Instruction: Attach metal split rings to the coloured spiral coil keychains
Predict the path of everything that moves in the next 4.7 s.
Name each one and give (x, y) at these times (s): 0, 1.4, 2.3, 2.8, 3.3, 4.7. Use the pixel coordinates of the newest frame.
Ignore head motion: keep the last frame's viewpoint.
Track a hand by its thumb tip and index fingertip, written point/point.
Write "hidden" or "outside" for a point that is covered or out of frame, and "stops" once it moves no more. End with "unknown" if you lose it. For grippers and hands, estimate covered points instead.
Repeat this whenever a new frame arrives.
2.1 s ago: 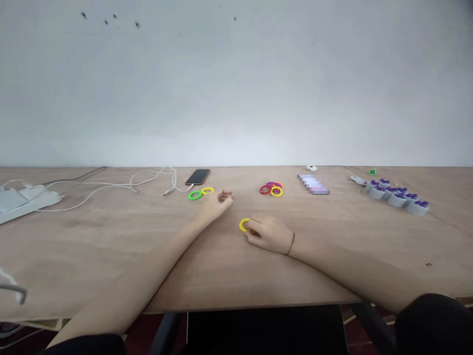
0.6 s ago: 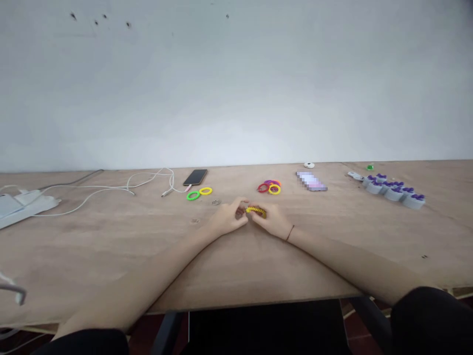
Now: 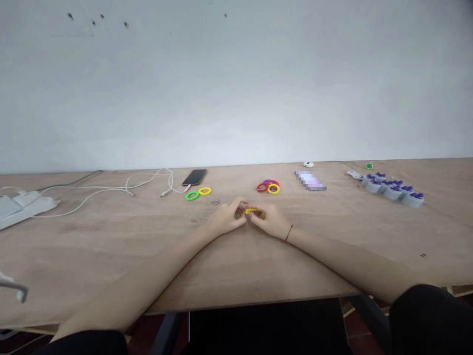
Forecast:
left hand: (245, 217)/(249, 204) (244, 210)/(246, 212) (247, 206)/(252, 205) (246, 205)/(245, 203) (247, 207)/(247, 207) (251, 224)/(258, 223)
right hand: (252, 214)/(244, 210) (254, 210)/(250, 206) (255, 209)/(251, 207) (254, 209)/(252, 208) (254, 207)/(254, 207) (245, 187)/(241, 186)

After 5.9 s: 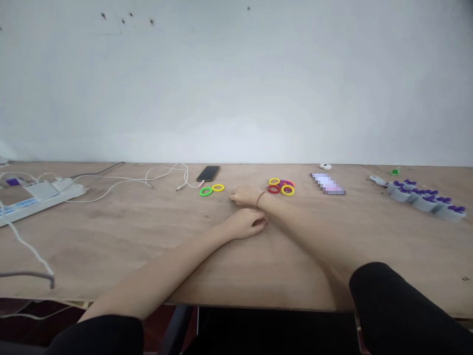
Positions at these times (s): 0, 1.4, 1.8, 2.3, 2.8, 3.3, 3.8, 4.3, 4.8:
metal split ring: hidden (266, 207) (270, 207) (269, 206) (270, 205) (266, 203) (268, 197) (269, 194) (272, 200)
left hand: (264, 224)/(268, 225) (259, 209)/(264, 204) (270, 213)/(272, 206) (266, 212)/(270, 202) (267, 213)/(269, 202) (262, 214)/(264, 205) (263, 210)/(268, 202) (264, 208)/(269, 201) (268, 211)/(272, 205)
right hand: (236, 200)/(236, 202) (271, 213)/(270, 214) (272, 216)/(270, 215) (272, 212)/(269, 213) (272, 210)/(270, 212) (268, 210)/(265, 211) (270, 209)/(269, 211) (271, 203)/(267, 206) (272, 205)/(268, 209)

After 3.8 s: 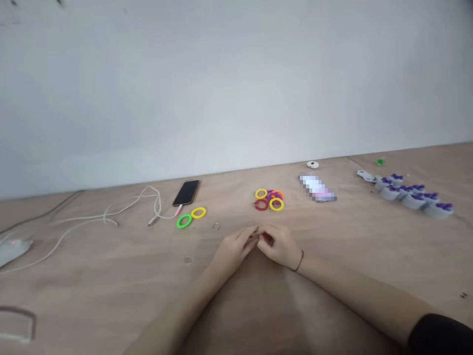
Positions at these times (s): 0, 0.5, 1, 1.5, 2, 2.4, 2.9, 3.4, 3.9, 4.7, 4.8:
yellow spiral coil keychain: (198, 212) (198, 212) (198, 212) (198, 212) (198, 212) (199, 214) (266, 232) (269, 235) (267, 240) stops
metal split ring: (258, 233) (258, 229) (262, 235) (258, 232) (245, 229) (245, 231) (244, 234) (254, 236) stops
left hand: (255, 241)/(259, 230) (255, 236)/(260, 227) (260, 243)/(264, 232) (260, 240)/(261, 230) (240, 239)/(244, 229) (201, 236)/(204, 225) (240, 244)/(245, 234) (251, 247)/(255, 238) (256, 249)/(257, 241) (256, 246)/(256, 236) (255, 247)/(256, 236)
right hand: (262, 239)/(261, 242) (263, 232)/(258, 235) (263, 238)/(260, 241) (261, 237)/(259, 241) (252, 228)/(251, 234) (203, 218)/(202, 215) (270, 238)/(265, 232) (265, 241)/(260, 236) (264, 245)/(257, 239) stops

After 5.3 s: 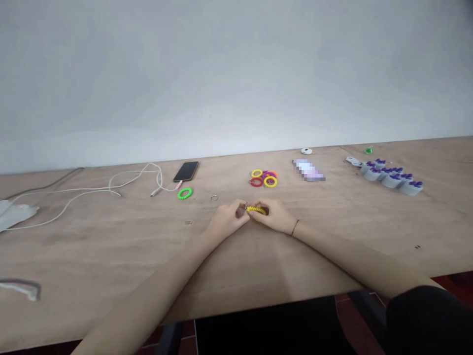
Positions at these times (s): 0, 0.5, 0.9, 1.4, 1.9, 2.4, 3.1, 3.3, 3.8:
yellow spiral coil keychain: (256, 210) (257, 210) (259, 212) (254, 217) (248, 220) (254, 214) (261, 182) stops
left hand: (245, 215)/(246, 206) (244, 206)/(245, 208) (245, 209)/(249, 208) (242, 207)/(245, 208) (241, 207)/(243, 210) (243, 209)/(250, 207) (239, 208)/(242, 208) (239, 210)/(242, 210) (214, 200)/(216, 200)
right hand: (252, 213)/(251, 211) (253, 209)/(251, 207) (255, 208)/(252, 206) (253, 214)/(251, 213) (251, 216)/(251, 216) (253, 209)/(251, 211) (260, 181)/(260, 178) (261, 176)/(260, 172) (246, 201)/(243, 201)

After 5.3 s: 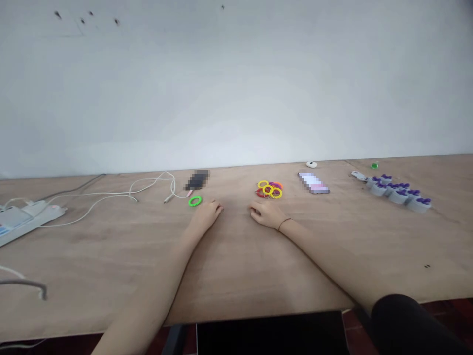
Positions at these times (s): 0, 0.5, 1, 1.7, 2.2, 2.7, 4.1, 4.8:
green spiral coil keychain: (195, 201) (195, 201) (195, 201) (195, 201) (195, 201) (195, 201) (195, 201) (221, 214)
metal split ring: hidden hidden hidden (245, 195) (244, 196) (245, 198) (240, 203) (246, 209)
left hand: (222, 207)/(221, 210) (222, 209)/(221, 213) (231, 206)/(231, 208) (246, 200)/(247, 205) (245, 206)/(247, 206) (247, 208)/(250, 198) (239, 206)/(241, 201) (201, 200)/(200, 195)
right hand: (253, 211)/(250, 211) (253, 212)/(250, 211) (248, 210)/(247, 209) (249, 198)/(247, 199) (249, 203)/(246, 206) (252, 206)/(250, 208) (241, 209)/(242, 210) (217, 226)/(221, 218)

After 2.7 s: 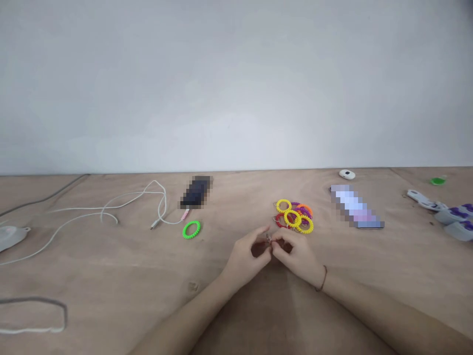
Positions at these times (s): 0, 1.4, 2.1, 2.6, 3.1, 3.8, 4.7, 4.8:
green spiral coil keychain: (191, 230) (191, 230) (231, 252) (300, 262) (301, 268) (294, 278) (295, 271) (298, 269)
metal split ring: (269, 240) (261, 249) (269, 255) (274, 259) (283, 268) (283, 274) (284, 271) (285, 269)
left hand: (269, 249)/(272, 230) (260, 257)/(262, 241) (202, 233)/(201, 222) (277, 269)/(277, 248) (281, 282)/(284, 259) (285, 287)/(287, 266) (282, 279)/(283, 271) (282, 275)/(284, 264)
right hand: (275, 246)/(273, 248) (264, 264)/(264, 258) (227, 277)/(231, 259) (293, 272)/(290, 254) (299, 278)/(288, 269) (297, 290)/(283, 281) (297, 284)/(286, 274) (297, 283)/(286, 272)

